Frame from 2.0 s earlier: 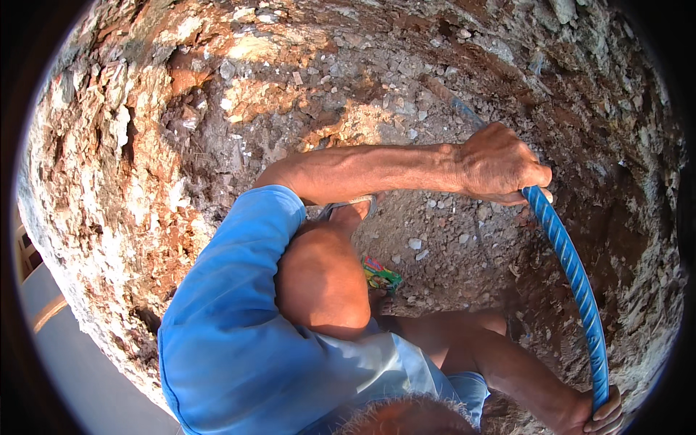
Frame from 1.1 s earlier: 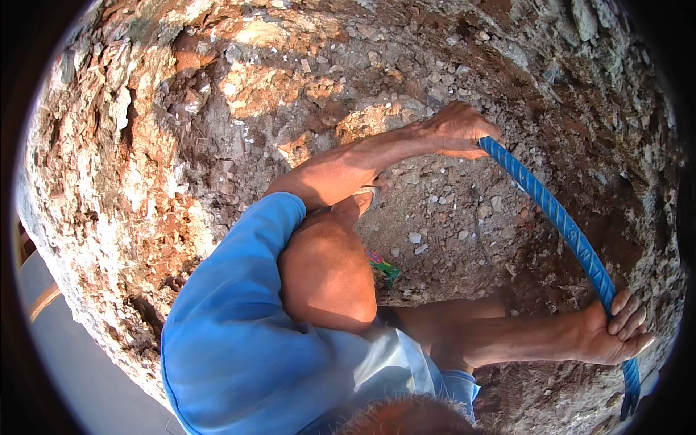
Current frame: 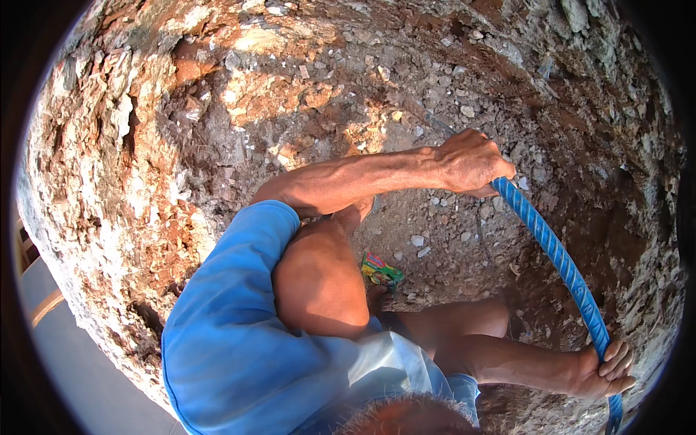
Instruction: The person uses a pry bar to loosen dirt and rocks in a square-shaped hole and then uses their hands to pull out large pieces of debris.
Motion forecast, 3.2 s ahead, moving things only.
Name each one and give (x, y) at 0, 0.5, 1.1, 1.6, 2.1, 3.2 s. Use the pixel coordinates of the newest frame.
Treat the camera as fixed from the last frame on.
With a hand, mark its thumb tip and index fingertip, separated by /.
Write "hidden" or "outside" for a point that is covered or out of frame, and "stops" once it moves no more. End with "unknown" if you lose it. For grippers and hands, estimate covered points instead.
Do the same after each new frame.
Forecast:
blue steel pry bar: (520, 204) (491, 168) (456, 164) (438, 200) (420, 137) (445, 151)
left hand: (500, 189)/(496, 183) (462, 149)/(467, 142) (433, 147)/(422, 140) (406, 189)/(395, 184) (372, 122)/(377, 115) (406, 136)/(408, 128)
right hand: (635, 376)/(609, 383) (637, 310)/(609, 318) (632, 291)/(607, 303) (577, 247)/(560, 266) (540, 194)/(531, 207) (573, 217)/(561, 231)

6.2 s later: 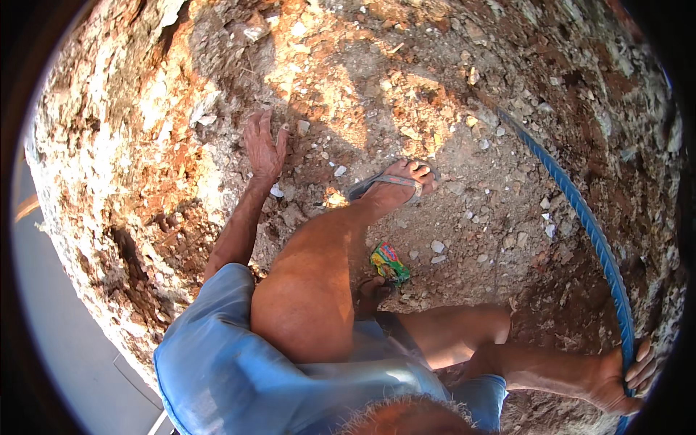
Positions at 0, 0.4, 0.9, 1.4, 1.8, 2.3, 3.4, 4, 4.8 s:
blue steel pry bar: (574, 198) (574, 259) (570, 224) (578, 250) (589, 206) (575, 254) (541, 236) (562, 305) (562, 377)
tan-brown rock chunk: hidden hidden hidden hidden hidden hidden (441, 65) (399, 66) hidden
left hand: (292, 129)/(279, 109) (544, 238)/(559, 207) (541, 182)/(548, 167) (565, 213)/(557, 192) (554, 158)/(544, 136) (547, 208)/(536, 185) (470, 78)/(451, 45) (398, 73)/(385, 48) unknown

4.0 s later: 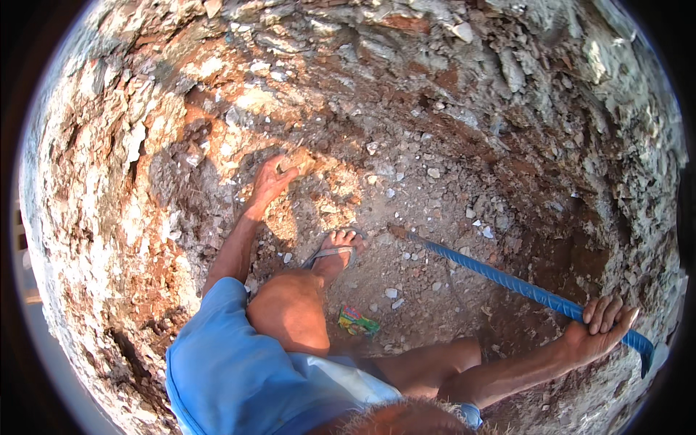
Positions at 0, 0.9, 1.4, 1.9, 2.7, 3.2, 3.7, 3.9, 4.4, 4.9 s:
blue steel pry bar: (495, 275) (527, 330) (508, 343) (498, 266) (503, 299) (428, 287) (409, 289) (394, 292) (406, 275) (450, 289)
right hand: (634, 305)/(615, 321) (608, 334)/(589, 343) unknown

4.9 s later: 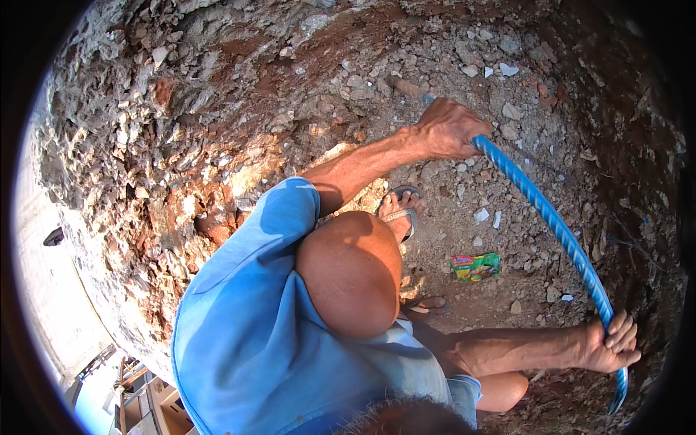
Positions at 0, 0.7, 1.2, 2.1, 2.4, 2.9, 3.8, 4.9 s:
blue steel pry bar: (517, 176) (486, 160) (509, 183) (442, 165) (490, 194) (468, 218) (500, 220) (510, 179)
left hand: (484, 151)/(473, 136) (432, 133)/(429, 127) (457, 158)/(458, 153) (378, 148)/(375, 145) (447, 175)/(446, 172) (418, 198)/(419, 191) (464, 192)/(469, 182) (457, 142)/(457, 135)
right hand: (637, 350)/(615, 354) (627, 257)/(603, 269) (638, 341)/(619, 345) (604, 215)/(582, 233) (659, 328)/(641, 335) (639, 292)/(616, 309) (610, 337)/(592, 342) (603, 270)/(589, 277)

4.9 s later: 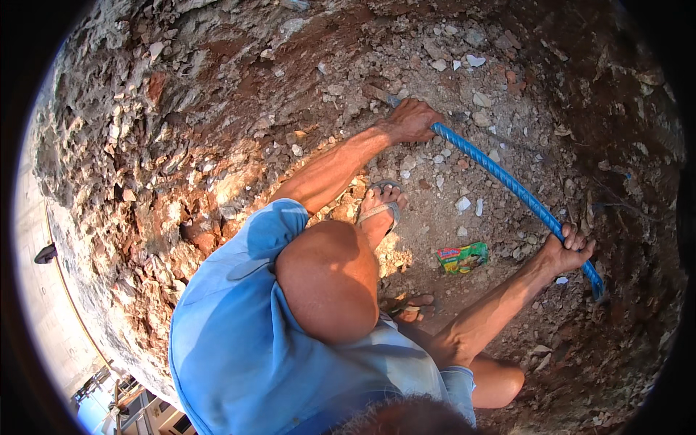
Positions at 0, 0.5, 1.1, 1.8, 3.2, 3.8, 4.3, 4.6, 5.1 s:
blue steel pry bar: (489, 165) (501, 140) (475, 146) (459, 158) (545, 168) (517, 157) (526, 158) (494, 178) (432, 172)
left hand: (435, 136)/(435, 129) (457, 119)/(464, 113) (429, 129)/(431, 122) (386, 141)/(389, 136) (487, 117)/(490, 115) (457, 125)/(458, 120) (467, 119)/(471, 115) (456, 146)/(463, 140) (403, 146)/(403, 142)
right hand: (595, 247)/(581, 255) (644, 277)/(623, 286) (622, 237)/(603, 252) (610, 206)/(592, 224) (622, 295)/(603, 297) (620, 247)/(603, 255) (626, 283)/(604, 287) (626, 304)/(603, 310) (617, 245)/(594, 260)

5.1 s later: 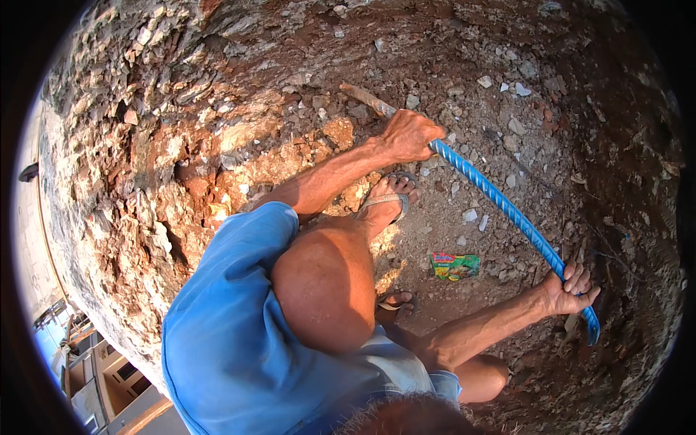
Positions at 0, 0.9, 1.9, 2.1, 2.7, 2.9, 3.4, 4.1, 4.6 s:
blue steel pry bar: (476, 178) (529, 177) (418, 132) stops
left hand: (433, 144)/(434, 140) (385, 91)/(382, 83) (351, 96)/(340, 87) (357, 109)/(347, 97) (297, 126)/(288, 122) (315, 123)/(303, 116) (294, 133)/(291, 129) (246, 168)/(231, 180) (255, 157)/(235, 160)
right hand: (601, 288)/(580, 296) (579, 291)/(571, 278) (384, 105)/(388, 106) (380, 105)/(379, 106) (357, 92)/(370, 85) (327, 110)/(338, 100) (299, 122)/(307, 115) (295, 119)/(305, 107) (291, 122)/(298, 110)

